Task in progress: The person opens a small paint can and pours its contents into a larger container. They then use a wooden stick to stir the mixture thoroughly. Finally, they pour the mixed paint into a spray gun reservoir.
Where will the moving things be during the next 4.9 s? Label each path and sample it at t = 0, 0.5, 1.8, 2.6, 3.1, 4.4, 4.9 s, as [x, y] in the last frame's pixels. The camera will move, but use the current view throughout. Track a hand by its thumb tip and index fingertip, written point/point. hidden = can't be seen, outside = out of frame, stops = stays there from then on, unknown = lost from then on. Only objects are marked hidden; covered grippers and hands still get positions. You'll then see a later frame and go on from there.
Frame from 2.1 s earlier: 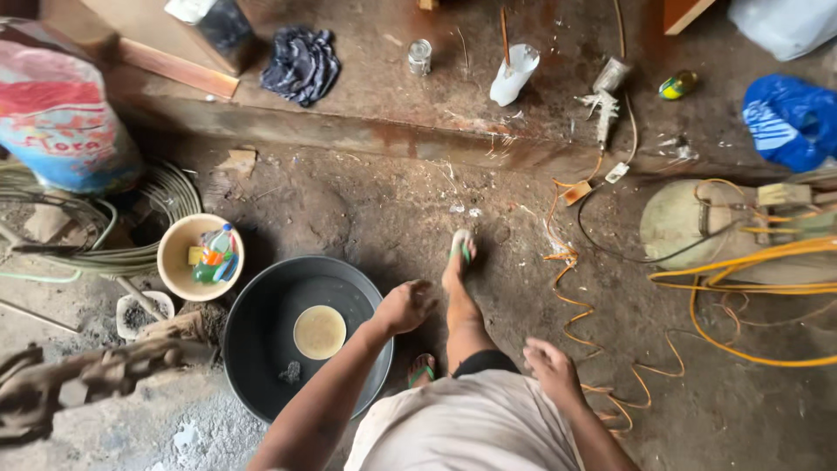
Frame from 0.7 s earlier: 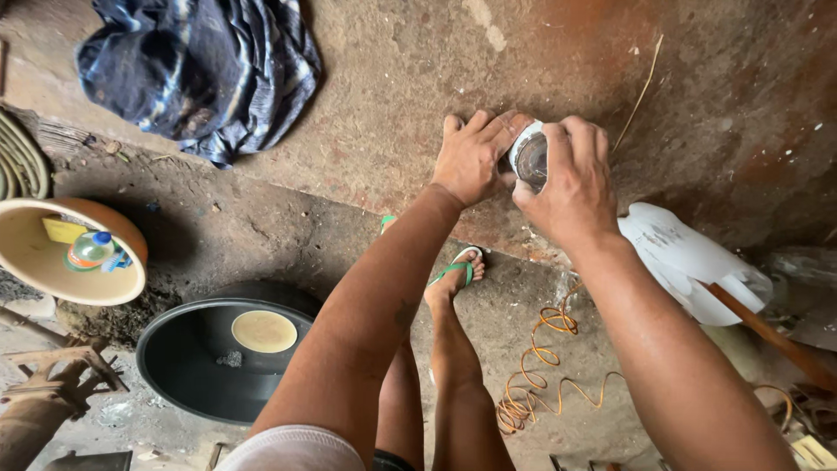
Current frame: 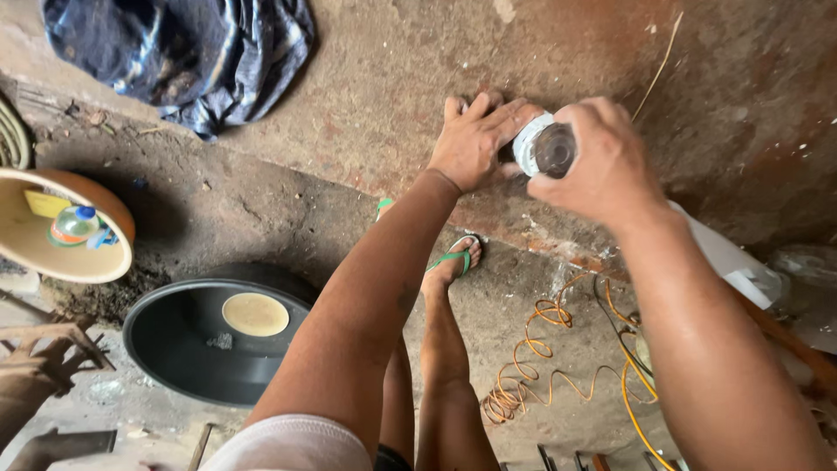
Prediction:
ribbed tin can with white paint: [526, 144] [543, 157] hidden hidden hidden outside outside
round metal can cover with white inside: [552, 149] [632, 216] hidden hidden hidden outside outside
left hand: [534, 171]/[557, 90] [522, 187]/[541, 103] unknown
right hand: [517, 171]/[544, 93] [630, 236]/[653, 169] unknown

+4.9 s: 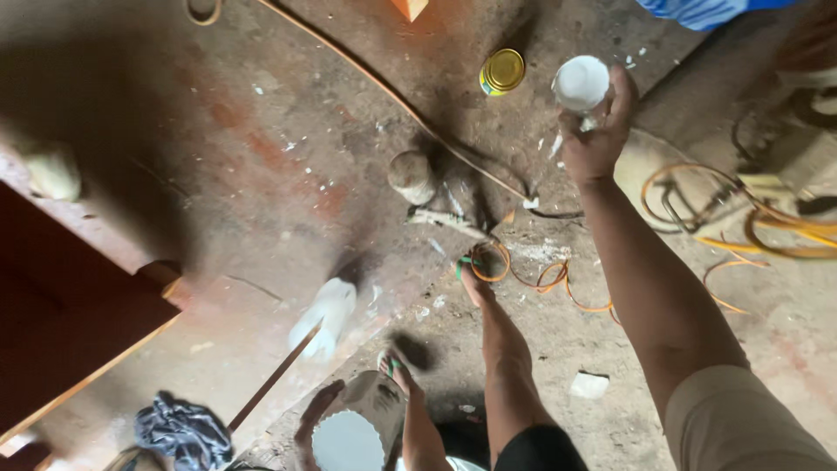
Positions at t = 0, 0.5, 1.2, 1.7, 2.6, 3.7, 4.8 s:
ribbed tin can with white paint: [357, 425] [400, 384] [346, 375] [350, 365] [344, 369] [341, 363] [348, 370]
round metal can cover with white inside: [581, 84] [543, 58] [496, 106] stops
left hand: [387, 419]/[339, 393] [419, 360]/[372, 349] [370, 379]/[319, 372] [373, 373]/[327, 363] [340, 375]/[352, 370] [365, 372]/[318, 359] [372, 386]/[314, 369]
right hand: [551, 77]/[631, 10] [522, 55]/[570, 9] [463, 314]/[454, 279] [440, 305]/[436, 282] [442, 313]/[444, 294] [442, 321]/[442, 295] [366, 392]/[367, 353]

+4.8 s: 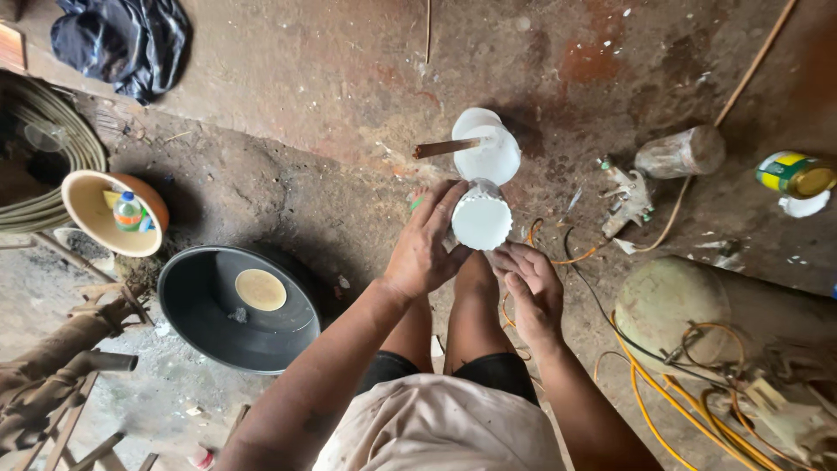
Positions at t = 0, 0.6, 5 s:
ribbed tin can with white paint: [481, 217] [354, 222] [111, 125]
left hand: [469, 247]/[462, 182] [349, 252]/[323, 185] unknown
right hand: [505, 261]/[509, 224] [363, 236]/[377, 208] [92, 127]/[154, 85]

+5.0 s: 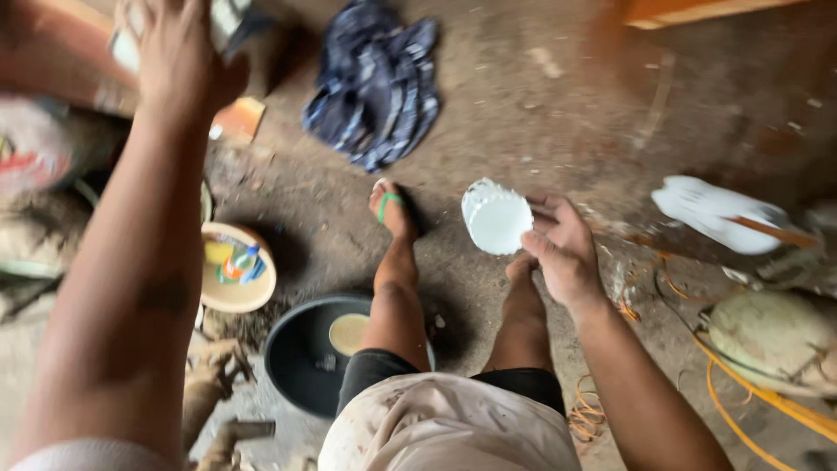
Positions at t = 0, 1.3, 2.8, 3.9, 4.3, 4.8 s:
ribbed tin can with white paint: [494, 217] [757, 217] [722, 248] [724, 231] [728, 227] [736, 230]
wooden stirring stick: [769, 230] outside outside outside outside outside
right hand: [519, 226]/[519, 178] [785, 231]/[798, 231] outside outside outside outside

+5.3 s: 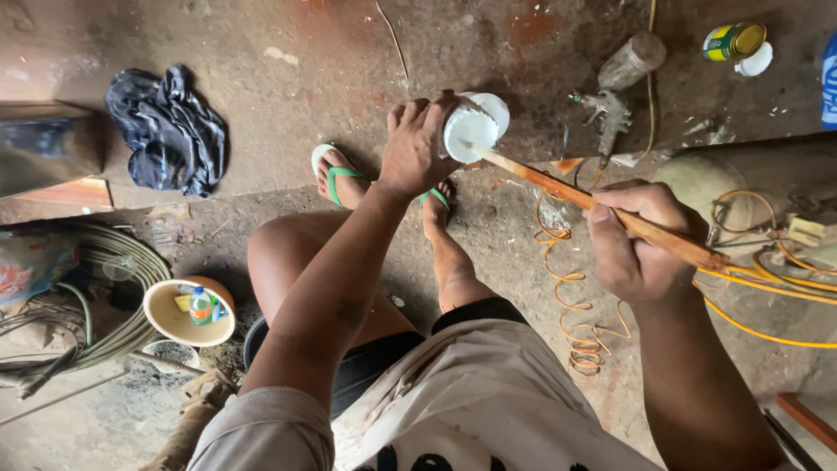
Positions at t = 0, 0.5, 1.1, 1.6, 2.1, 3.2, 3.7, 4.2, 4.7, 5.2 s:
ribbed tin can with white paint: [467, 132] [462, 137] [461, 145] [459, 144] [458, 140] [444, 136] [446, 132] [462, 126] [455, 148] [410, 181]
wooden stirring stick: [591, 204] [575, 205] [561, 203] [558, 212] [543, 212] [600, 208] [542, 166] [534, 156] [523, 130] [515, 133]
left hand: [469, 165]/[454, 98] [458, 165]/[449, 102] [454, 164]/[448, 110] [453, 166]/[449, 110] [450, 157]/[443, 102] [441, 167]/[431, 113] [442, 161]/[435, 115] [466, 153]/[447, 116] [451, 177]/[444, 120] [419, 208]/[387, 161]
right hand: [599, 203]/[607, 198] [578, 213]/[586, 205] [561, 212]/[566, 205] [553, 212]/[557, 205] [556, 205]/[559, 199] [614, 214]/[618, 208] [547, 172]/[554, 168] [533, 150]/[544, 149] [520, 111]/[524, 104] [497, 165]/[499, 161]

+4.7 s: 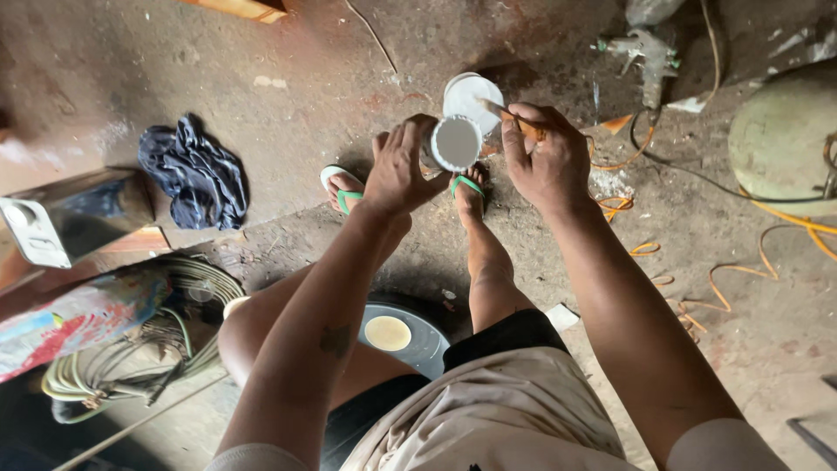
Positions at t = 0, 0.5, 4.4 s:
ribbed tin can with white paint: [451, 144] [404, 191] [152, 304]
rectangular metal thinner can: [76, 217] [76, 217] [38, 259]
left hand: [453, 176]/[432, 115] [421, 217]/[374, 175] [102, 233]/[57, 222]
right hand: [497, 99]/[502, 87] [495, 158]/[499, 152] [138, 271]/[128, 284]

